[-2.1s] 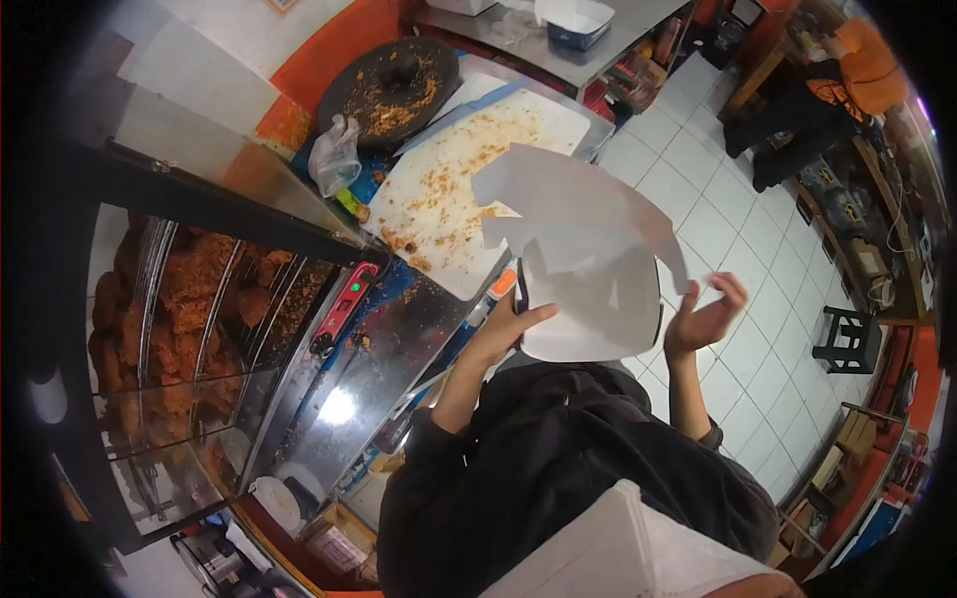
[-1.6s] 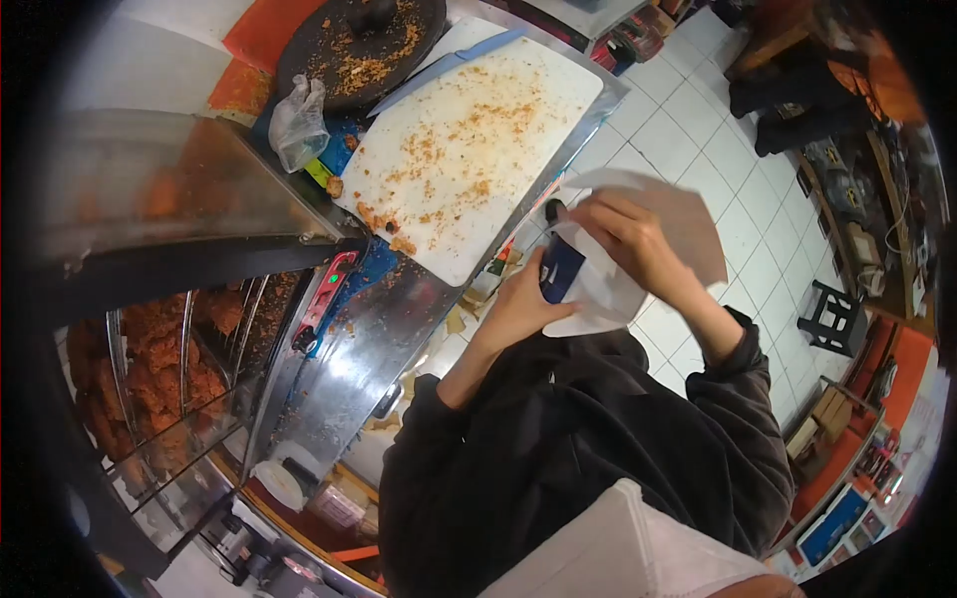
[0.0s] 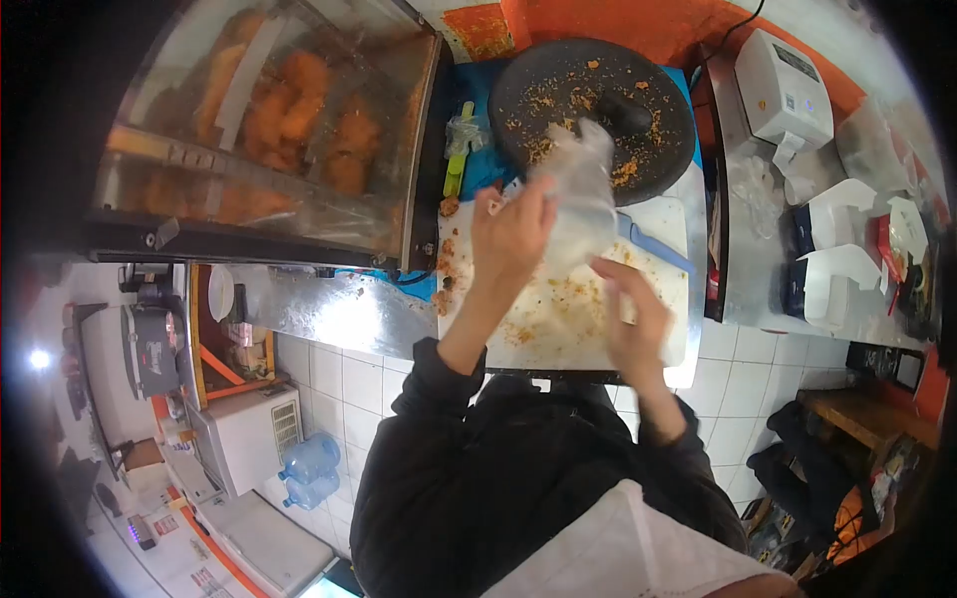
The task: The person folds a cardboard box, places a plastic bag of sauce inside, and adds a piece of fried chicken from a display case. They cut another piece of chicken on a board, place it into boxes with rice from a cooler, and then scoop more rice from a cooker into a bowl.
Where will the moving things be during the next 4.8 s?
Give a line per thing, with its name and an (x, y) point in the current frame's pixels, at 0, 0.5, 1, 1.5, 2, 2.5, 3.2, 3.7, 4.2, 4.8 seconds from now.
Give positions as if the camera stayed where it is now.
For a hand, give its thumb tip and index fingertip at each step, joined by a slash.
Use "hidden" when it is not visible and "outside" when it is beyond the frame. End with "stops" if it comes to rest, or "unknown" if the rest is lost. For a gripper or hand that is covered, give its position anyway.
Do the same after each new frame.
clear plastic glove: (576, 194) (427, 332) (137, 375) hidden hidden hidden (200, 123) (115, 303) (470, 297) (656, 247)
breaded fried chicken fillet: hidden hidden hidden hidden hidden hidden hidden (178, 269) (489, 278) (581, 304)
blue kitchen knife: (636, 236) (636, 236) (636, 236) (636, 236) (636, 236) (636, 236) (636, 236) (636, 236) (636, 236) (606, 215)
left hand: (544, 197)/(541, 181) (414, 367)/(416, 368) (271, 374)/(265, 371) (245, 344)/(246, 341) (242, 306)/(246, 301) (219, 293)/(218, 290) (166, 250)/(146, 237) (165, 254)/(141, 243) unknown
right hand: (623, 272)/(614, 257) (423, 310)/(457, 270) (157, 332)/(127, 318) (229, 50)/(243, 30) (259, 26)/(284, 2) (212, 39)/(236, 8) (209, 123)/(233, 89) (143, 289)/(110, 258) (470, 271)/(487, 270) (641, 233)/(637, 208)

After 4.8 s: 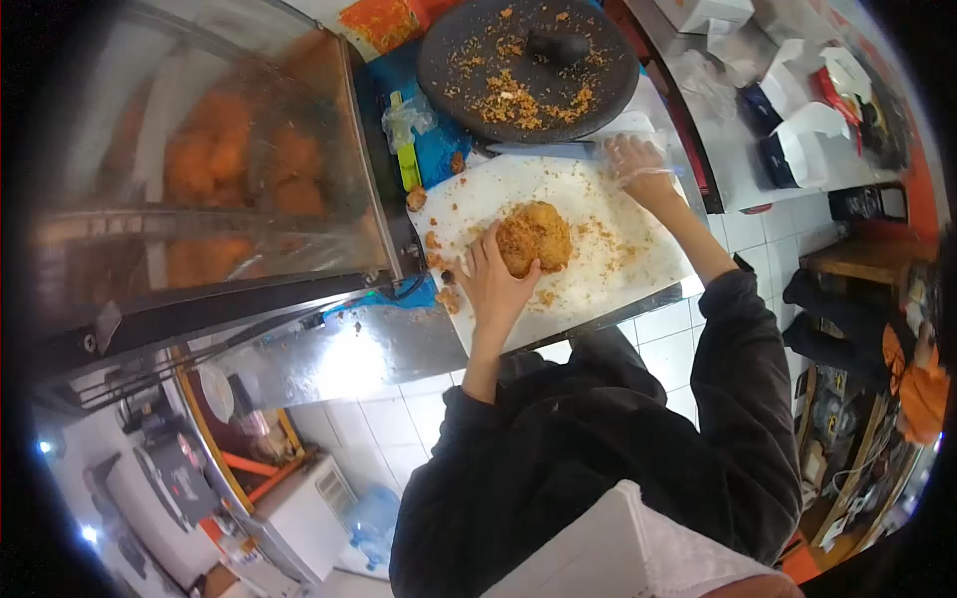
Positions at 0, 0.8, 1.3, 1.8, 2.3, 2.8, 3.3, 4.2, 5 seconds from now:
clear plastic glove: (639, 161) (692, 249) (675, 251) (670, 262) (657, 280) (655, 291) (664, 233) (656, 169) (593, 194)
breaded fried chicken fillet: (547, 236) (547, 236) (547, 236) (547, 236) (547, 236) (547, 236) (547, 236) (547, 236) (745, 170)
breaded fried chicken fillet: (517, 245) (459, 247) stops
blue kitchen knife: (576, 149) (618, 238) (616, 240) (613, 249) (604, 264) (601, 271) (613, 223) (590, 156) (603, 158)
left hand: (535, 259)/(496, 221) (571, 263)/(524, 230) (577, 250)/(559, 206) (571, 259)/(553, 213) (575, 276)/(558, 233) unknown
right hand: (616, 154)/(604, 132) (675, 254)/(662, 237) (655, 253)/(644, 238) (645, 258)/(636, 240) (635, 283)/(629, 268) (632, 287)/(623, 268) (645, 235)/(631, 221) (633, 181)/(627, 152) (568, 201)/(574, 158)

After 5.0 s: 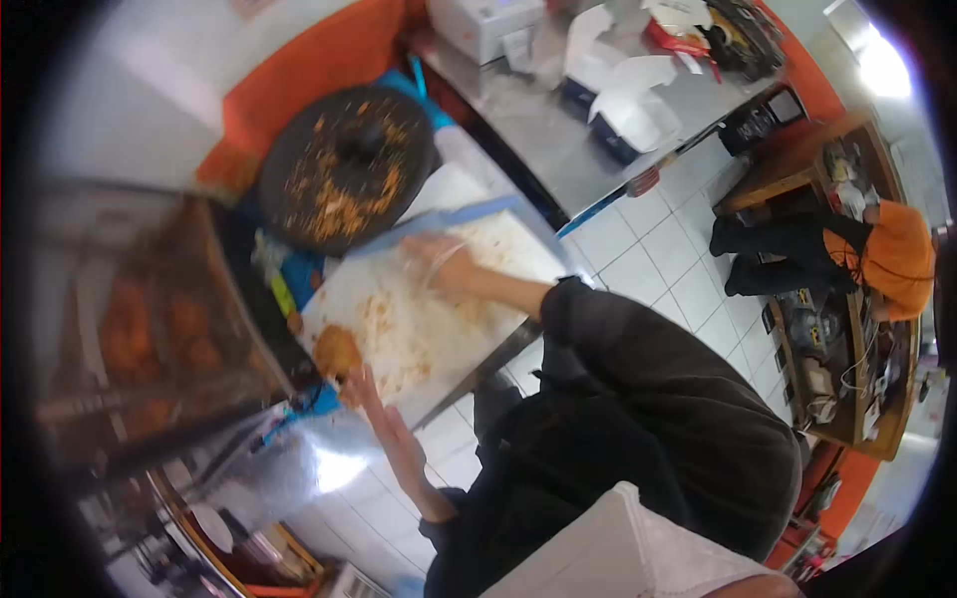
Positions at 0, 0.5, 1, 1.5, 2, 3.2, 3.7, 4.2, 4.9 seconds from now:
clear plastic glove: (434, 262) (663, 104) (562, 131) (349, 344) (480, 201) (493, 284) (495, 304) (493, 324) (484, 282)
breaded fried chicken fillet: (583, 168) (645, 112) stops
breaded fried chicken fillet: (336, 353) (336, 353) (336, 353) (337, 351) (399, 329) stops
blue kitchen knife: (441, 221) (441, 221) (441, 221) (441, 221) (421, 220) (442, 304) (442, 318) (444, 329) (423, 289)
left hand: (392, 400)/(370, 364) (457, 310)/(459, 312) (424, 398)/(402, 390) (373, 458)/(359, 447) (374, 428)/(368, 425) (393, 352)/(356, 326) (402, 358)/(370, 333) unknown
right hand: (414, 277)/(403, 238) (648, 117)/(636, 92) (533, 183)/(539, 127) (343, 350)/(319, 328) (466, 213)/(448, 191) (470, 303)/(452, 284) (473, 322)/(470, 307) (484, 335)/(482, 326) (454, 303)/(453, 288)

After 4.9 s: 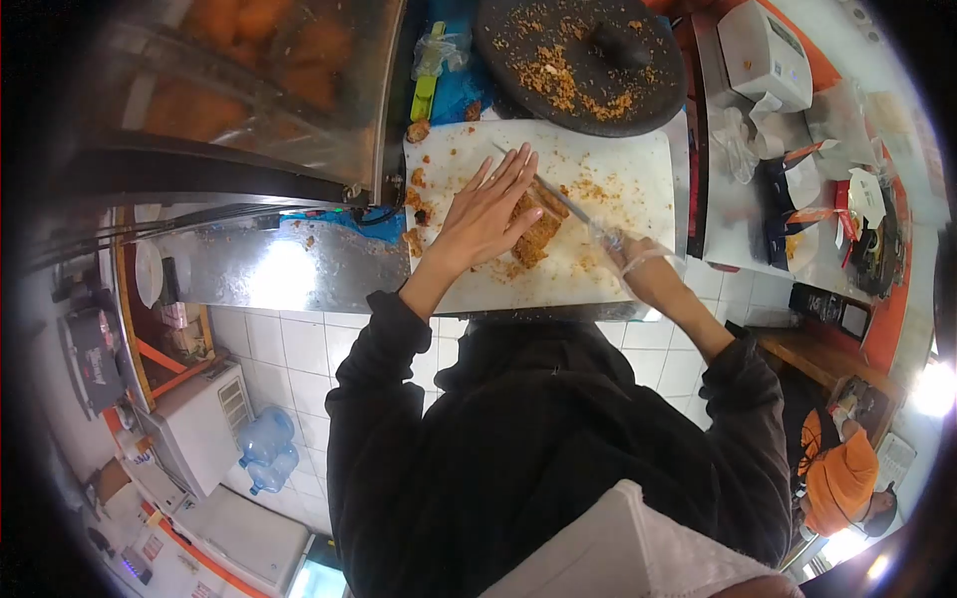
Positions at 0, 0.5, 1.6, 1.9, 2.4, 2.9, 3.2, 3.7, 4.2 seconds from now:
clear plastic glove: (640, 257) (616, 241) (554, 232) (810, 184) (845, 156) (455, 95) hidden hidden hidden
breaded fried chicken fillet: (535, 226) (535, 226) (535, 220) (808, 187) (803, 185) hidden hidden hidden hidden
blue kitchen knife: (576, 211) (566, 200) (590, 160) (590, 160) (590, 160) (590, 160) (590, 160) hidden hidden
right hand: (605, 251)/(607, 235) (606, 240)/(597, 222) (534, 234)/(537, 208) (802, 175)/(785, 151) (825, 164)/(826, 135) (480, 111)/(482, 113) (408, 200)/(417, 203) (151, 376)/(144, 364) (119, 421)/(128, 430)

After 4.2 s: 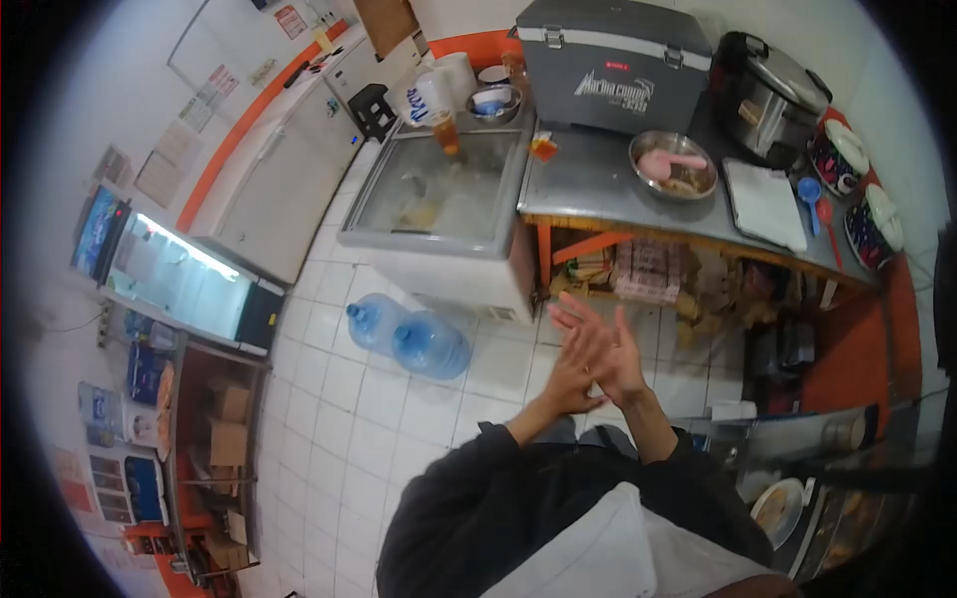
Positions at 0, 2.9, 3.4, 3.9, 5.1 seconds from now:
gray cooler lid: (616, 22) hidden outside (684, 19) hidden
paper-wrapped rice portion: hidden hidden (696, 64) (687, 265) outside
paper-wrapped rice portion: hidden hidden (665, 58) (699, 217) outside

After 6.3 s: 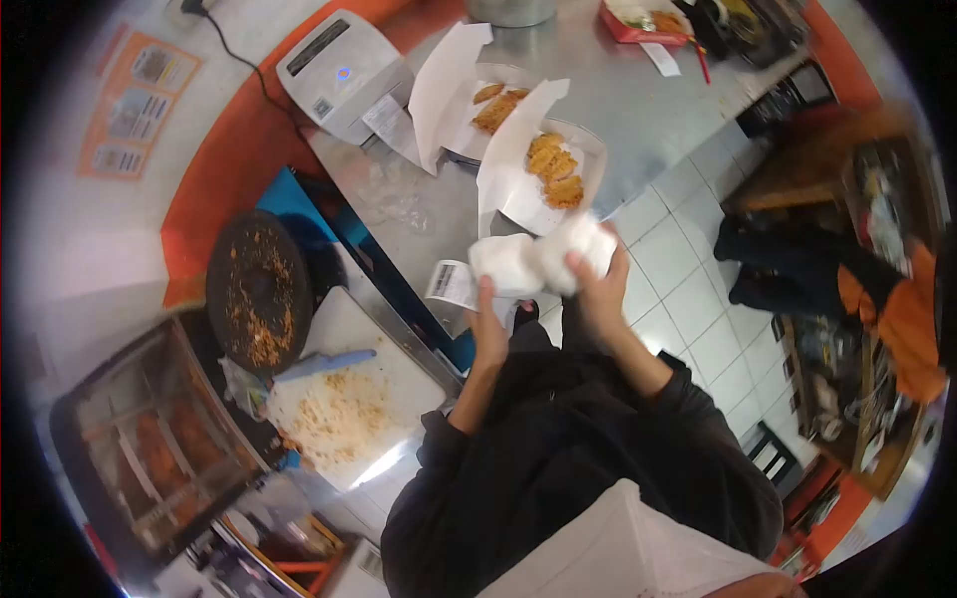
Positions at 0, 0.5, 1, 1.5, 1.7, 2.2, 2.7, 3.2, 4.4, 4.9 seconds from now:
white and navy cardboard takeaway box: (547, 176) (547, 176) (547, 176) (547, 176) (547, 176) (615, 120) (623, 78) stops
white and navy cardboard takeaway box: (486, 109) (486, 109) (486, 109) (482, 130) (492, 111) (543, 59) (565, 36) stops
breaded fried chicken fillet: (555, 170) (555, 170) (555, 170) (555, 170) (555, 170) (632, 117) (631, 67) stops
breaded fried chicken fillet: (499, 108) (499, 108) (503, 115) (506, 121) (516, 110) (567, 72) (582, 47) stops
paper-wrapped rice portion: (577, 250) (535, 195) (533, 200) (533, 200) (533, 200) (597, 135) (603, 85) stops
paper-wrapped rice portion: (508, 263) (430, 232) (475, 100) (473, 151) (476, 132) (528, 76) (552, 53) stops
white printed order receipt: (453, 286) (399, 308) (367, 195) (429, 198) (434, 168) (488, 93) (517, 75) (653, 79) (675, 104) hidden
left hand: (485, 278)/(495, 267) (436, 269)/(418, 267) (394, 183)/(405, 184) (466, 172)/(457, 174) (469, 150)/(448, 152) (509, 88)/(494, 70) (547, 66)/(538, 56) (652, 97)/(646, 84) (654, 102)/(650, 85) (497, 114)/(496, 102)
right hand: (563, 251)/(580, 222) (542, 164)/(520, 131) (489, 103)/(461, 91) (536, 62)/(531, 54) (606, 133)/(603, 120) (667, 109)/(662, 95) (651, 75)/(653, 54) (672, 115)/(676, 96) outside outside

